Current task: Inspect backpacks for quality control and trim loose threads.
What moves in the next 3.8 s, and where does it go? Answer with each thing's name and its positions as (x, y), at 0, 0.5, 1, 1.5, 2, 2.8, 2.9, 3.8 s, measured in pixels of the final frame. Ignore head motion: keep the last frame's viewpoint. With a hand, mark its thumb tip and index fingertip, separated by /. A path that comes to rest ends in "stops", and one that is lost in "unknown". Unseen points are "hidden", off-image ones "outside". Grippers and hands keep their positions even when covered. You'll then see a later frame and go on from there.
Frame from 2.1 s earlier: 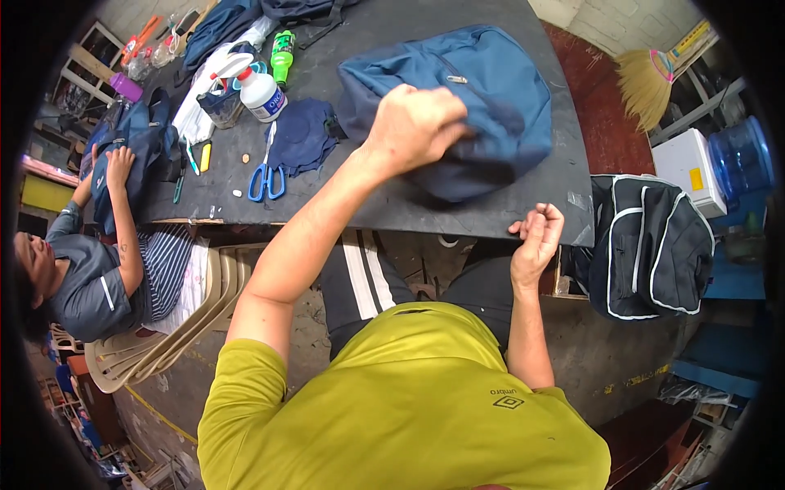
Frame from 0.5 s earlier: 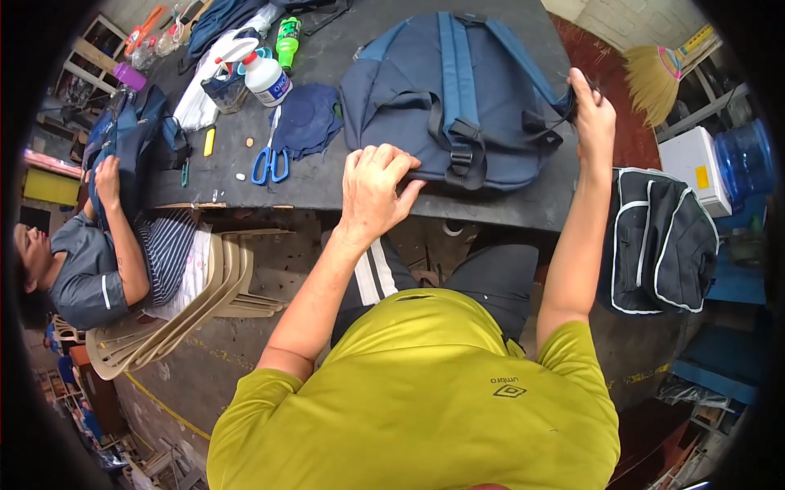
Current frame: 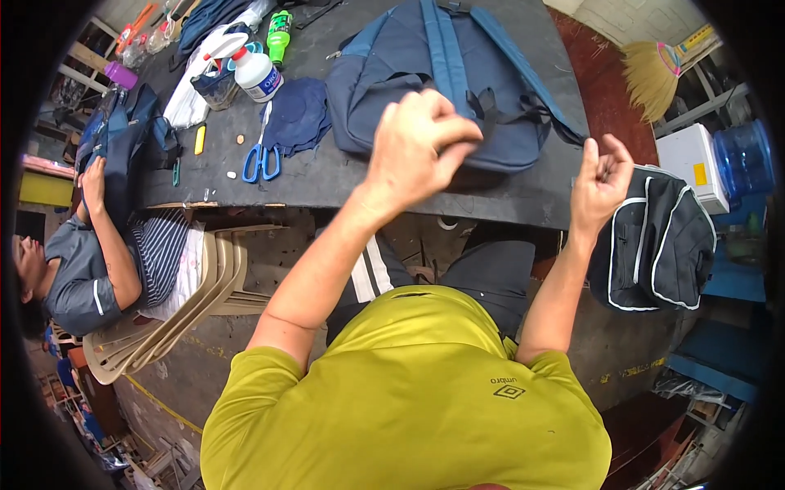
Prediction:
navy backpack with blue straps: (439, 88) (436, 89) (436, 88) (437, 92) (441, 94) (434, 96) (434, 96) (422, 94)
small thread snips: (604, 175) (511, 189) (515, 188) (511, 187) (502, 192) (484, 191) (484, 191) (492, 192)
left hand: (462, 150)/(467, 133) (428, 150)/(447, 131) (454, 170)/(469, 157) (445, 172)/(456, 152) (445, 152)/(437, 160) (442, 161)/(436, 160) (442, 165)/(437, 165) (341, 146)/(358, 162)
right hand: (589, 139)/(604, 136) (491, 176)/(504, 157) (497, 178)/(508, 165) (490, 186)/(508, 166) (485, 186)/(500, 169) (471, 187)/(483, 176) (470, 187)/(483, 177) (483, 190)/(494, 181)

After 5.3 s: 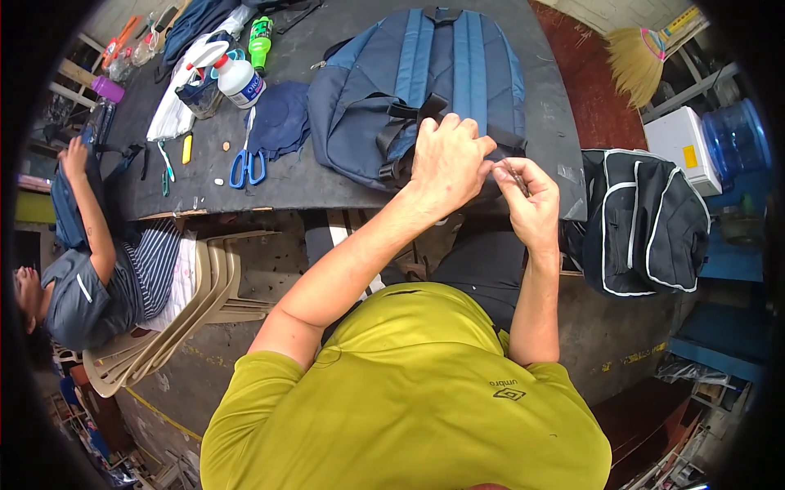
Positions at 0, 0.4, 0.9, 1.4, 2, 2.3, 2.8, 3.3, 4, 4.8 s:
small thread snips: (516, 179) (520, 174) (493, 155) (514, 154) (508, 160) (547, 160) (445, 98) (413, 110) (432, 123) (437, 118)
left hand: (485, 167)/(486, 144) (463, 155)/(462, 128) (460, 154)/(458, 125) (462, 157)/(459, 125) (436, 137)/(447, 123) (329, 92)/(342, 75) (372, 140)/(389, 119) (339, 159)/(328, 143) (401, 151)/(370, 86) (403, 130)/(390, 92)
right hand: (497, 170)/(495, 167) (509, 170)/(516, 163) (477, 152)/(486, 147) (510, 147)/(513, 148) (491, 146)/(495, 146) (535, 148)/(537, 151) (429, 101)/(417, 106) (392, 110)/(406, 128) (415, 129)/(409, 130) (413, 121)/(419, 97)

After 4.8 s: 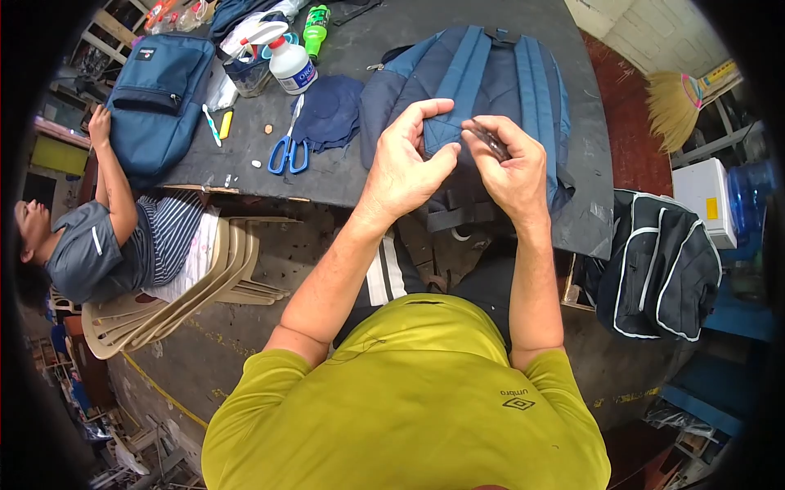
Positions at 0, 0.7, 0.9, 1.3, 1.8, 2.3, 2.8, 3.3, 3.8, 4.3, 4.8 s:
small thread snips: (489, 141) (482, 140) (487, 142) (484, 141) (480, 140) (489, 135) (468, 128) (459, 117) (477, 112) hidden hidden
left hand: (456, 148)/(447, 107) (453, 142)/(442, 100) (452, 144)/(440, 101) (455, 149)/(440, 102) (454, 147)/(440, 103) (436, 134)/(430, 118) (413, 104)/(426, 110) (427, 112)/(435, 120) (427, 115)/(433, 121) (431, 125)/(440, 121) (432, 126)/(441, 120)
right hand: (466, 140)/(476, 117) (472, 140)/(481, 134) (474, 138)/(482, 136) (473, 139)/(479, 140) (470, 140)/(477, 139) (474, 134)/(479, 134) (457, 125)/(465, 123) (446, 119)/(462, 117) (452, 121)/(467, 114) (469, 111)/(466, 111) (462, 111)/(461, 107)

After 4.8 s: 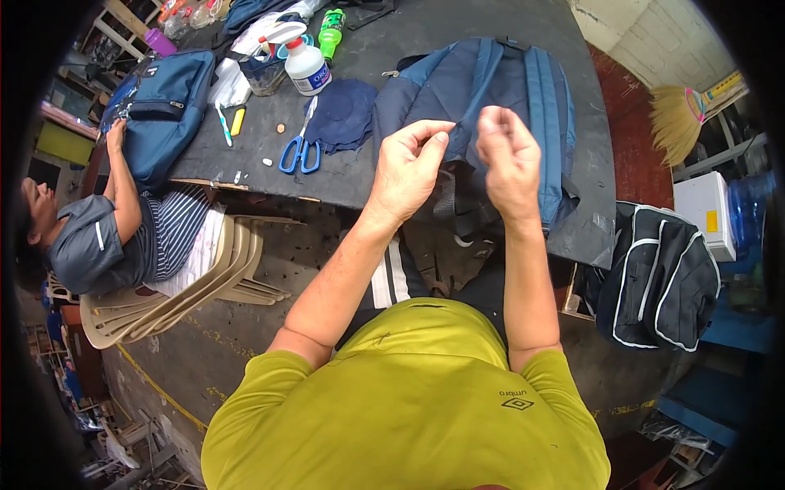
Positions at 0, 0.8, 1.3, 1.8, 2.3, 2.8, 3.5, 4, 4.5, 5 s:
small thread snips: hidden (488, 137) (524, 135) (535, 149) (502, 154) (524, 159) (499, 186) (539, 207) (559, 207) (559, 198)
left hand: (445, 134)/(453, 128) (439, 130)/(449, 122) (473, 170)/(476, 159) (469, 172)/(455, 127) (471, 165)/(448, 112) (440, 135)/(430, 102) (445, 191)/(445, 169) (492, 176)/(502, 170) (520, 183)/(529, 169) (503, 198)/(522, 201)
right hand: (476, 121)/(474, 116) (464, 134)/(467, 122) (504, 132)/(497, 137) (490, 157)/(516, 145) (501, 156)/(508, 147) (511, 169)/(521, 159) (489, 187)/(494, 180) (516, 192)/(515, 194) (533, 202)/(537, 209) (535, 188)/(534, 194)

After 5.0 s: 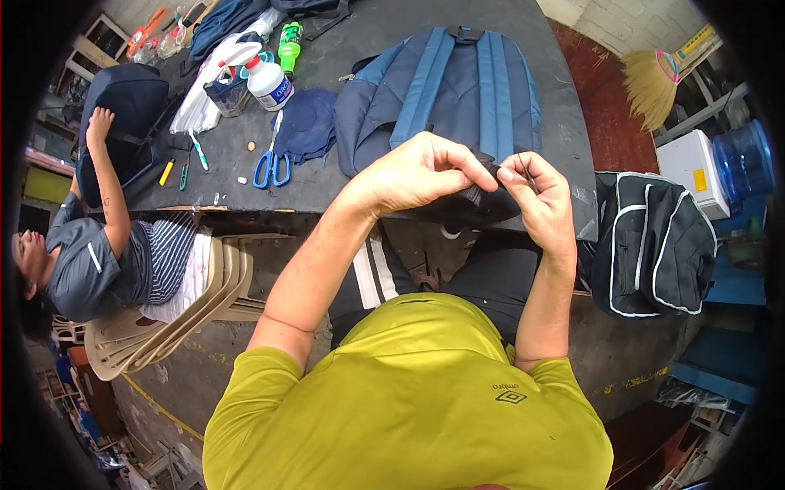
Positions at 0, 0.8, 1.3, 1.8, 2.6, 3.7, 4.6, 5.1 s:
small thread snips: (527, 175) (540, 179) (527, 212) (533, 186) (491, 200) (505, 205) (562, 204) (550, 189)
left hand: (469, 183)/(489, 184) (471, 188)/(497, 180) (476, 182)/(499, 170) (483, 197)/(502, 181) (481, 209)/(505, 188) (471, 201)/(489, 162) (536, 166)/(541, 164) (535, 165)/(537, 163)
right hand: (501, 169)/(502, 175) (511, 174)/(510, 177) (497, 203)/(499, 207) (515, 180)/(511, 184) (501, 199)/(493, 225) (500, 203)/(504, 207) (551, 201)/(561, 191) (542, 189)/(546, 179)

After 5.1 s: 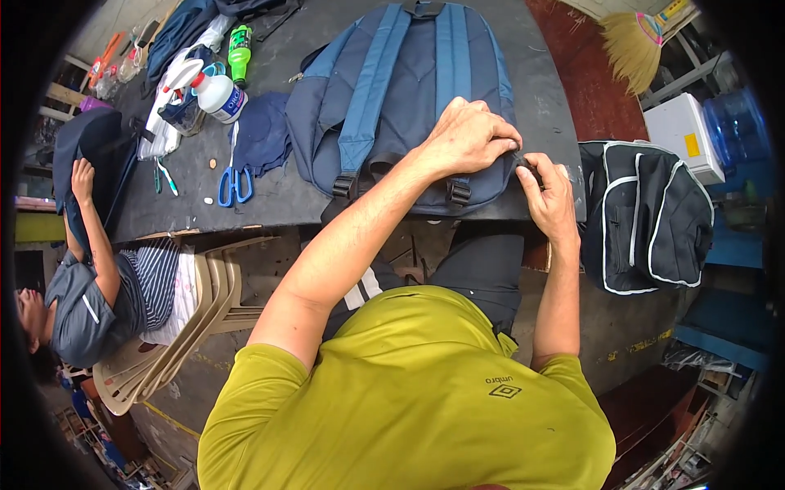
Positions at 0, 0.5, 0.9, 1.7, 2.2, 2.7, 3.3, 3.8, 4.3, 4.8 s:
navy backpack with blue straps: (402, 108) (400, 106) (389, 112) (414, 122) (415, 130) stops
small thread snips: (530, 169) (535, 169) (515, 205) (417, 137) (406, 190) (389, 187) (384, 145) (415, 148) (398, 133) (390, 173)
left hand: (511, 145)/(513, 142) (463, 121)/(489, 120) (386, 145)/(410, 134) (359, 172)/(360, 175) (369, 189)/(364, 182) (365, 188)/(362, 188) (344, 133)/(352, 105) (365, 159)/(361, 146) (336, 128)/(348, 134) (332, 133)/(343, 137)
right hand: (520, 170)/(525, 158) (524, 167)/(528, 161) (481, 198)/(501, 196) (415, 140)/(411, 133) (400, 198)/(405, 175) (389, 195)/(390, 179) (354, 151)/(366, 144) (391, 153)/(397, 148) (388, 141)/(394, 126) (379, 170)/(389, 163)

